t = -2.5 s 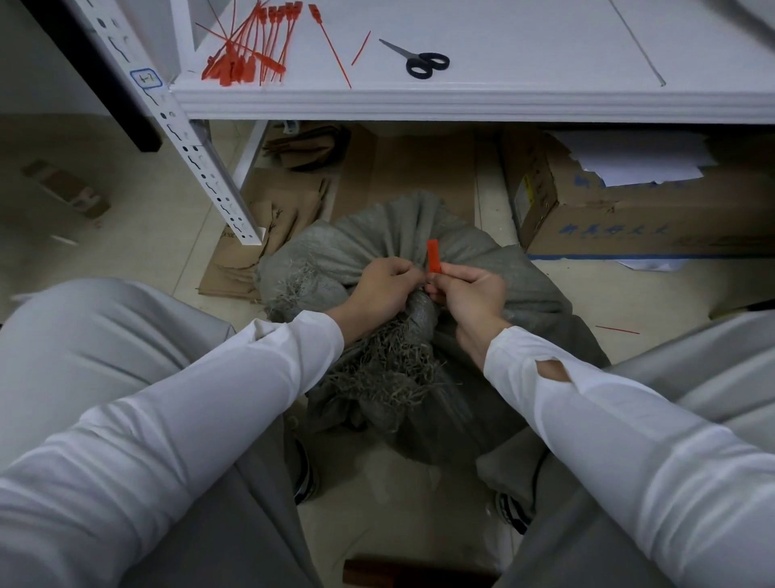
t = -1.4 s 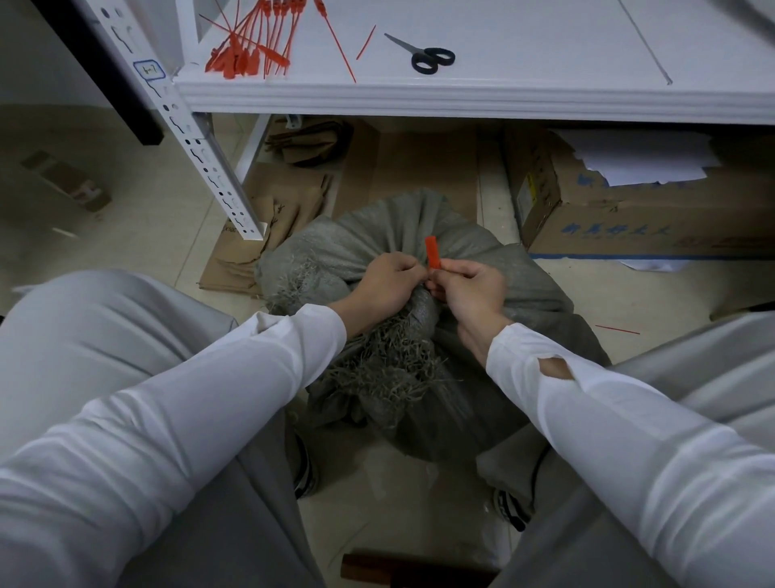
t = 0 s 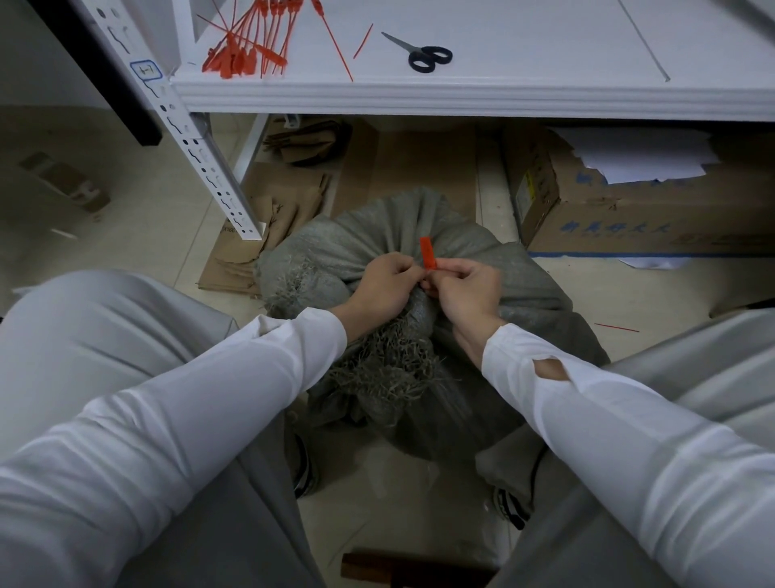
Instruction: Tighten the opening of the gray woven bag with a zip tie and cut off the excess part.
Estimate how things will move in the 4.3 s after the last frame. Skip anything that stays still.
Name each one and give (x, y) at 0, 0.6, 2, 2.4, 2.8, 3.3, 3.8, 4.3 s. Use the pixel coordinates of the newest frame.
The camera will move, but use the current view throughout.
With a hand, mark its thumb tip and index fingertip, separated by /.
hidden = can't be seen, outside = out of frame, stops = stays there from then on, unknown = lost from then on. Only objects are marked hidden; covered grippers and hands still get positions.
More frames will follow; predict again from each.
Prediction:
red zip tie: (429, 255) (436, 255) (421, 252) (422, 254) (421, 260) (440, 258) (433, 263) (437, 270)
left hand: (421, 268)/(415, 290) (422, 271)/(422, 290) (420, 263)/(414, 289) (420, 264)/(415, 284) (420, 272)/(418, 285) (423, 283)/(415, 290) (410, 271)/(405, 278) (448, 303)/(413, 313)
right hand: (428, 279)/(423, 263) (432, 276)/(430, 265) (429, 274)/(427, 259) (429, 249)/(425, 262) (421, 260)/(423, 269) (443, 258)/(446, 261) (431, 256)/(435, 264) (437, 259)/(440, 266)

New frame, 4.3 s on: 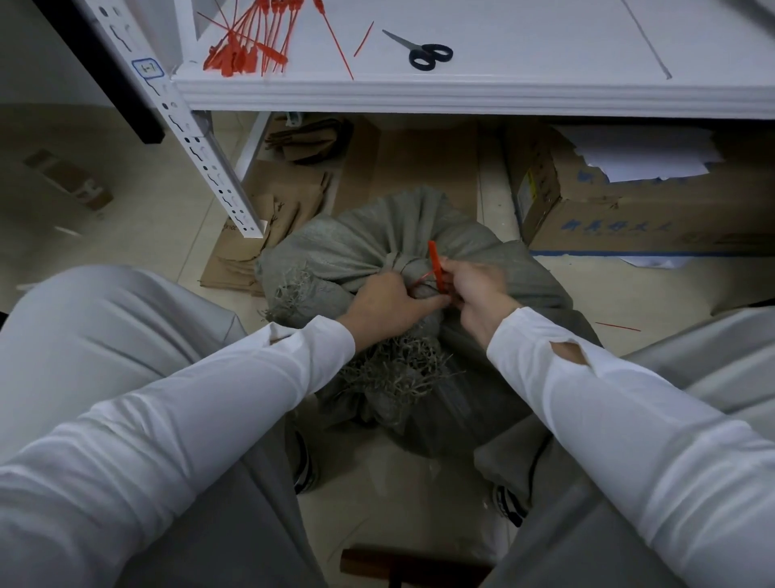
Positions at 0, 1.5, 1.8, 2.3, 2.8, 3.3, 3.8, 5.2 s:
red zip tie: (436, 268) (424, 281) (421, 288) (424, 319) (420, 325) (421, 298) (428, 274) (408, 268)
left hand: (446, 301)/(412, 311) (413, 280)/(412, 284) (418, 281)/(412, 290) (430, 314)/(427, 333) (429, 320)/(423, 336) (411, 299)/(406, 313) (412, 270)/(396, 294) (411, 270)/(393, 278)
right hand: (436, 257)/(439, 264) (428, 261)/(424, 267) (431, 264)/(433, 279) (431, 296)/(442, 305) (429, 307)/(434, 320) (423, 277)/(442, 287) (426, 290)/(442, 286) (420, 280)/(429, 276)

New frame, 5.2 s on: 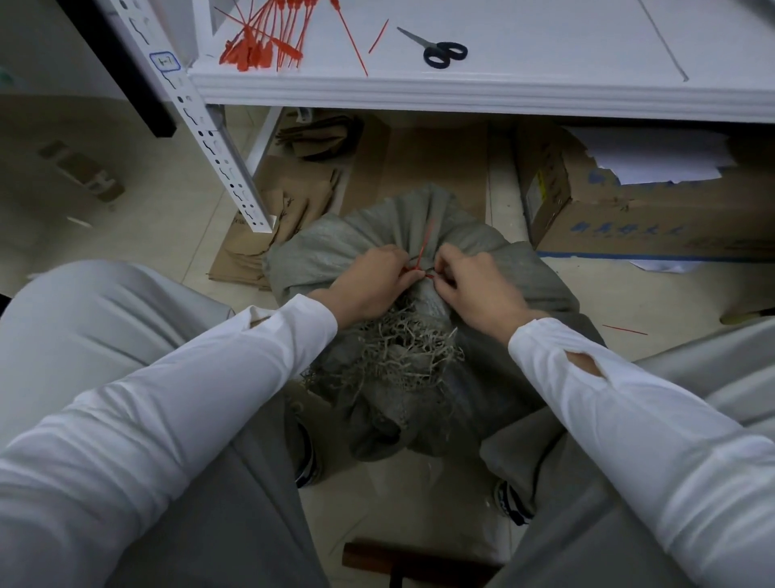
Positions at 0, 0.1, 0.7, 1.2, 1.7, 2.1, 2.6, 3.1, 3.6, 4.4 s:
red zip tie: (418, 265) (416, 267) (430, 261) (424, 235) (428, 284) (433, 263) (435, 247) (436, 276) stops
left hand: (421, 267)/(403, 275) (422, 269)/(402, 274) (430, 270)/(424, 266) (433, 277)/(425, 278) (427, 276)/(417, 282) (438, 282)/(431, 282) (436, 270)/(422, 280) (437, 232)/(416, 249) (429, 130)/(421, 136) (403, 70)/(386, 94)
right hand: (430, 277)/(439, 273) (432, 275)/(438, 270) (427, 246)/(427, 250) (422, 233)/(424, 240) (443, 226)/(440, 228) (427, 268)/(430, 259) (430, 248)/(437, 258) (435, 162)/(444, 190) (453, 66)/(461, 89) (455, 62)/(476, 45)

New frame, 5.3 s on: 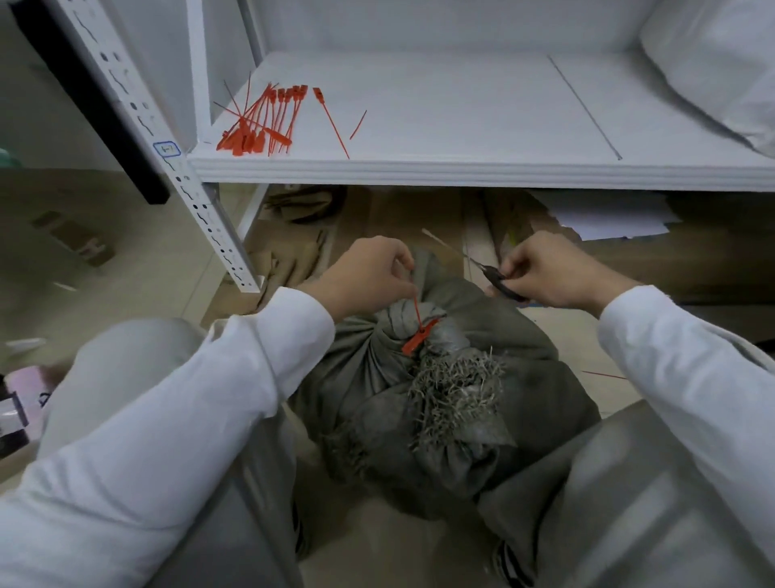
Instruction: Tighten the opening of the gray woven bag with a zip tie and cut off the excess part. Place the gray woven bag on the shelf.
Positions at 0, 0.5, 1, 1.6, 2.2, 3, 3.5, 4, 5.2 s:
red zip tie: (419, 337) (418, 338) (412, 343) (411, 346) (401, 349) (415, 347) stops
black-handled scissors: (484, 269) (480, 314) (432, 324) (434, 331) (425, 334) (403, 339) (449, 241) (425, 174) (390, 126)
thin red zip tie tail: hidden hidden hidden hidden hidden (404, 302) (380, 207) (362, 152) (360, 132)
left hand: (416, 288)/(412, 272) (410, 281)/(410, 286) (409, 282)/(399, 282) (410, 297)/(405, 296) (406, 295)/(399, 300) (402, 277)/(395, 276) (367, 189)/(356, 197) (342, 145)/(340, 167) (366, 119)/(371, 113)
right hand: (483, 293)/(504, 297) (493, 336)/(524, 314) (444, 330)/(461, 318) (456, 338)/(464, 323) (437, 345)/(461, 328) (416, 337)/(436, 326) (435, 265)/(472, 264) (418, 196)/(447, 212) (395, 140)/(404, 150)

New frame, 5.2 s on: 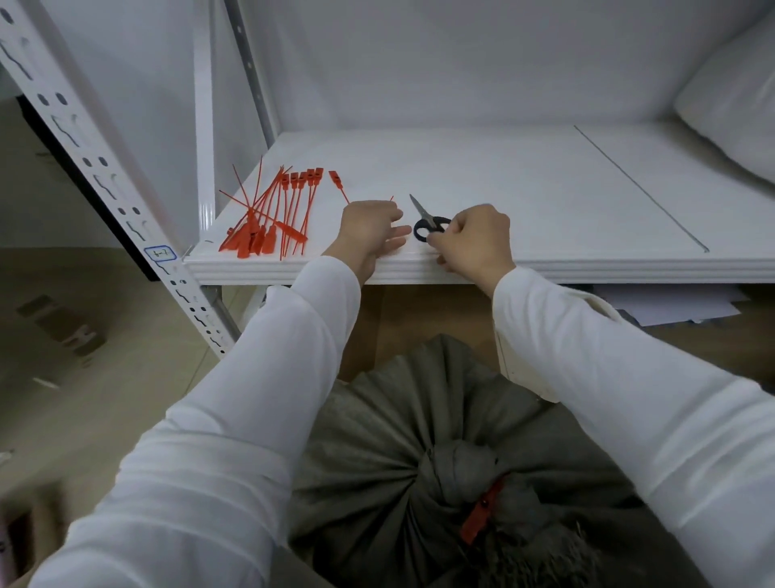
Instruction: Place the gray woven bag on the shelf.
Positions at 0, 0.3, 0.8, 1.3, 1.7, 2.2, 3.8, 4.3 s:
gray woven bag: (460, 479) (460, 479) (460, 494) (442, 495) (444, 487) (503, 400) (580, 176) (556, 141)
red zip tie: (481, 512) (481, 512) (481, 512) (479, 488) (552, 478) hidden hidden hidden
left hand: (399, 215)/(404, 208) (459, 243)/(453, 244) (505, 421)/(483, 434) (462, 540)/(451, 397) (477, 492)/(456, 450) (769, 293)/(730, 327) outside unknown
right hand: (434, 238)/(447, 251) (479, 320)/(484, 321) (484, 576)/(482, 487) (500, 497)/(512, 460) (628, 508)/(651, 445) unknown

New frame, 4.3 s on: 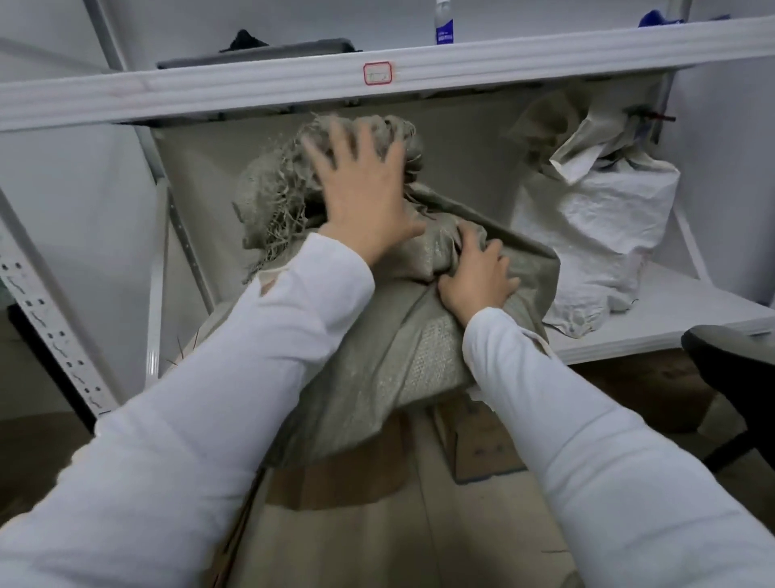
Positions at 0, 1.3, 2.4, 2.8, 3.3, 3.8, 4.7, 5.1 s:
gray woven bag: (394, 297) (392, 327) (405, 344) (417, 325) (424, 293) (426, 316) (437, 289) (431, 286)
left hand: (426, 225)/(401, 141) (433, 322)/(418, 252) (399, 390)/(341, 328) (406, 348)/(364, 321) (395, 301)/(366, 291) (422, 426)/(422, 319) (431, 305)/(426, 261) (422, 310)/(424, 253)
right hand: (449, 278)/(463, 229) (471, 259)/(471, 263) (390, 359)/(413, 307) (411, 336)/(434, 298) (394, 285)/(402, 253) (428, 306)/(438, 286) (477, 288)/(493, 258) (479, 259)/(473, 269)

